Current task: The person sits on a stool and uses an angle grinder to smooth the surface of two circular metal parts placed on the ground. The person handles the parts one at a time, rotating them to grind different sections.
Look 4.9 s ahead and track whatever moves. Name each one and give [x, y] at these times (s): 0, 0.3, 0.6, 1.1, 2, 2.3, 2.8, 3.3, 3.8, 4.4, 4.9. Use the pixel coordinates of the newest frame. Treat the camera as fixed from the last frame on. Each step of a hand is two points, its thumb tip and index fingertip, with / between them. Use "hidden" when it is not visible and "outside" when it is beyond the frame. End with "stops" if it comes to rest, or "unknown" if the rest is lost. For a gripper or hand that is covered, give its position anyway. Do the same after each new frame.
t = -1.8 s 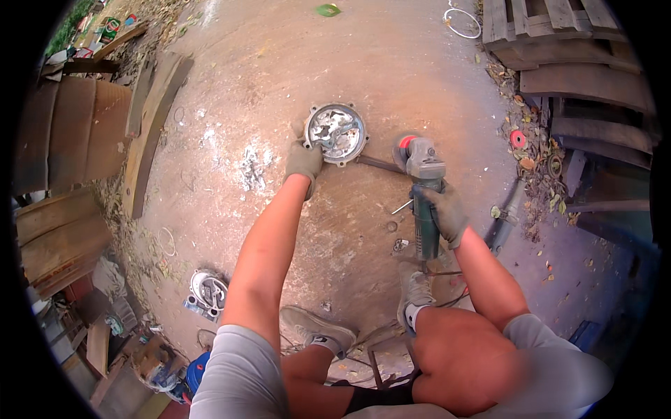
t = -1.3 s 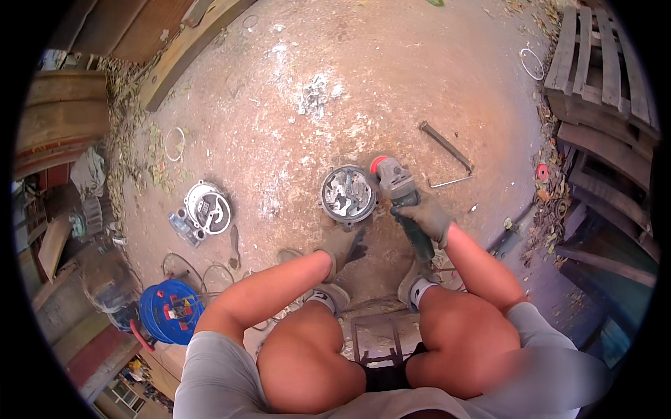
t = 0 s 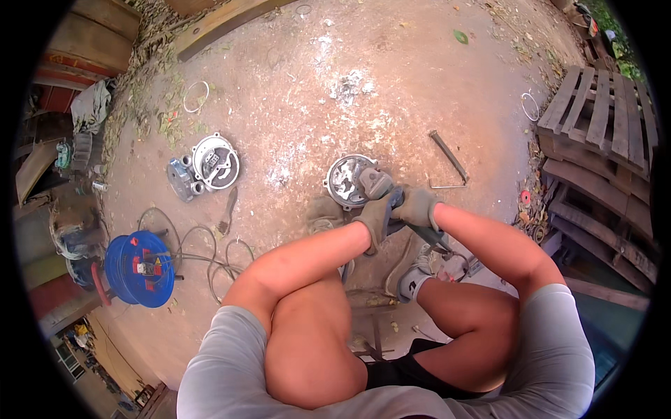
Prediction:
green angle grinder with red disc hub: [398, 209] [381, 202] [376, 202] [371, 202] [370, 201] [369, 205] [366, 203] [368, 206] [366, 211] [364, 202] [371, 203]
left hand: [397, 188]/[403, 193] [381, 188]/[386, 192] [370, 180]/[379, 188] [381, 189]/[378, 192] [380, 192]/[377, 195] [382, 201]/[378, 199] [379, 198]/[371, 197] [381, 201]/[377, 200] [378, 211]/[376, 206] [371, 193]/[370, 190] [380, 195]/[374, 191]
right hand: [389, 215]/[394, 201] [370, 213]/[378, 199] [363, 205]/[368, 200] [364, 204]/[367, 195] [370, 205]/[371, 196] [369, 211]/[369, 209] [363, 206]/[365, 200] [365, 212]/[366, 207] [365, 216]/[365, 212] [360, 203]/[362, 198] [369, 206]/[368, 197]

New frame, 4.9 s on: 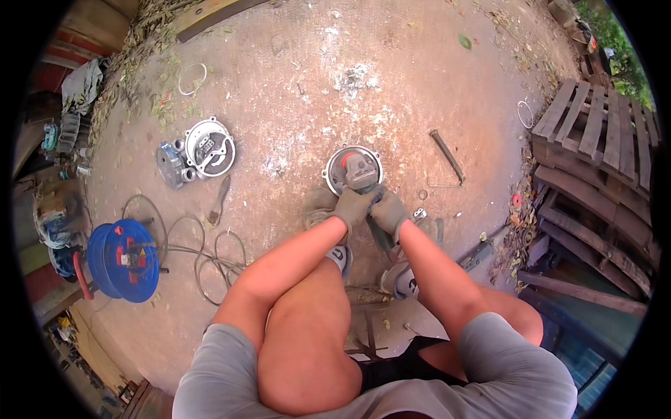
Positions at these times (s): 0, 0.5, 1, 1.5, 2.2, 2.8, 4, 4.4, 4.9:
green angle grinder with red disc hub: [370, 199] [399, 188] [409, 185] [374, 199] [366, 211] stops
round metal housing with bolt lugs: [353, 172] [355, 172] [347, 169] [339, 167] stops
left hand: [380, 191]/[372, 187] [362, 167]/[331, 154] [335, 154]/[336, 143] [379, 209]/[376, 212] [376, 204]/[375, 206] [374, 203]/[373, 207] stops
right hand: [368, 202]/[367, 193] [390, 190]/[397, 181] [400, 185]/[405, 179] [366, 209]/[374, 189] [362, 218]/[368, 211] [362, 216]/[362, 210] [362, 212]/[364, 204] [361, 213]/[368, 204] [360, 215]/[366, 196]

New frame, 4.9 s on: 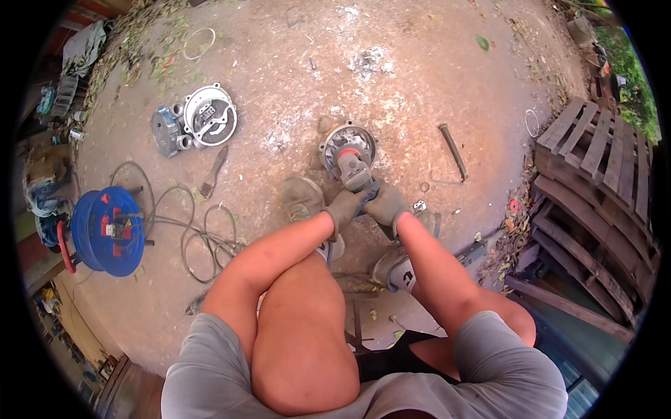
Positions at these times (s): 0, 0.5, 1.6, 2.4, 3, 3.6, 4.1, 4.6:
green angle grinder with red disc hub: [369, 195] [365, 189] [366, 193] [364, 172] [362, 171] stops
left hand: [373, 189]/[375, 191] [369, 180]/[370, 179] [377, 185]/[376, 189] [360, 159]/[365, 166] [359, 161]/[360, 161] [359, 166]/[359, 161] stops
right hand: [361, 201]/[368, 183] [357, 193]/[360, 177] [361, 199]/[365, 191] [350, 178]/[355, 161] [352, 174]/[352, 160] [351, 178]/[350, 163] [357, 184]/[356, 169] [349, 183]/[351, 165]

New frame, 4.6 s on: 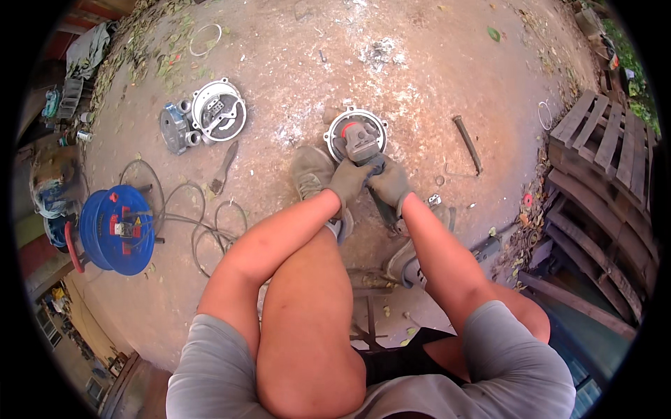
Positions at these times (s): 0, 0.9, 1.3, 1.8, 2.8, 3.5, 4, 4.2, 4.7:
green angle grinder with red disc hub: [372, 168] [372, 166] [377, 161] [436, 145] [357, 155] [352, 158] stops
round metal housing with bolt lugs: [355, 137] [355, 137] [355, 137] [353, 143] [337, 132] stops
left hand: [376, 164]/[377, 155] [373, 163]/[373, 154] [373, 158]/[365, 152] [334, 129]/[328, 116] [355, 143]/[363, 149] [358, 151]/[359, 151] [359, 159]/[354, 149] [351, 148]/[348, 147] [351, 150]/[348, 150]
right hand: [364, 177]/[366, 158] [367, 172]/[367, 153] [370, 170]/[373, 152] [428, 150]/[432, 139] [348, 158]/[352, 149] [350, 162]/[351, 153] [349, 166]/[353, 156] [343, 161]/[347, 150] [339, 164]/[349, 149]

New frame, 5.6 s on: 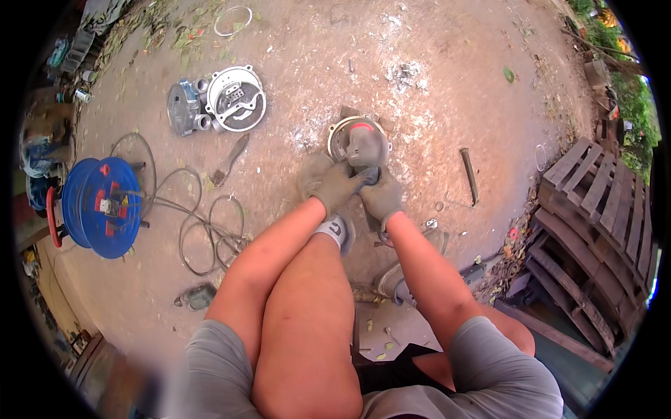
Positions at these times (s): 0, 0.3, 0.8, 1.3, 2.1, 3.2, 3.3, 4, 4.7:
green angle grinder with red disc hub: [368, 173] [413, 180] [427, 174] [374, 165] [376, 162] [379, 158] [379, 157] [380, 161] [384, 152]
left hand: [369, 172]/[365, 165] [380, 177]/[364, 156] [357, 170]/[357, 160] [374, 148]/[380, 157] [373, 150]/[378, 159] [379, 145]/[380, 153] [381, 146]/[381, 151] [381, 155]/[378, 160] [369, 127]/[384, 131]
right hand: [358, 181]/[369, 162] [399, 186]/[414, 176] [415, 184]/[425, 170] [365, 169]/[368, 158] [363, 165]/[369, 157] [368, 160]/[375, 152] [370, 161]/[377, 152] [368, 168]/[376, 156] [367, 147]/[375, 145]

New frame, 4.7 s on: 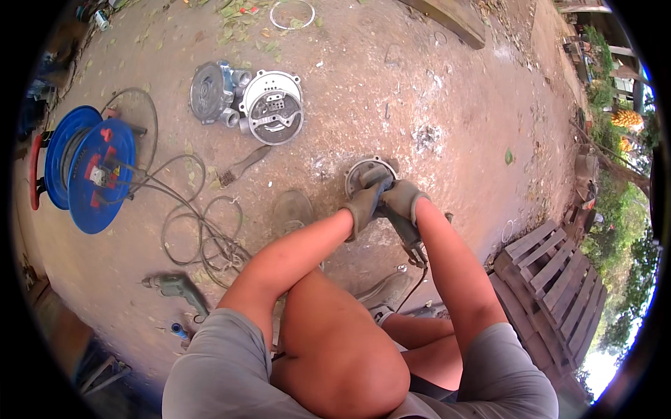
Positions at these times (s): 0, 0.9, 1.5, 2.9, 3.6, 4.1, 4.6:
green angle grinder with red disc hub: [390, 205] [409, 205] [469, 254] [458, 260] [450, 269] stops
left hand: [385, 178]/[394, 184] [417, 192]/[417, 198] [505, 243]/[484, 237] [350, 164]/[338, 165] [233, 149]/[226, 152] [227, 272]/[216, 267] [226, 253]/[214, 243]
right hand: [379, 198]/[384, 195] [399, 208]/[407, 193] [456, 320]/[485, 295] [444, 265]/[448, 270] [426, 288]/[440, 284] [395, 348]/[405, 342] [377, 355]/[382, 353]

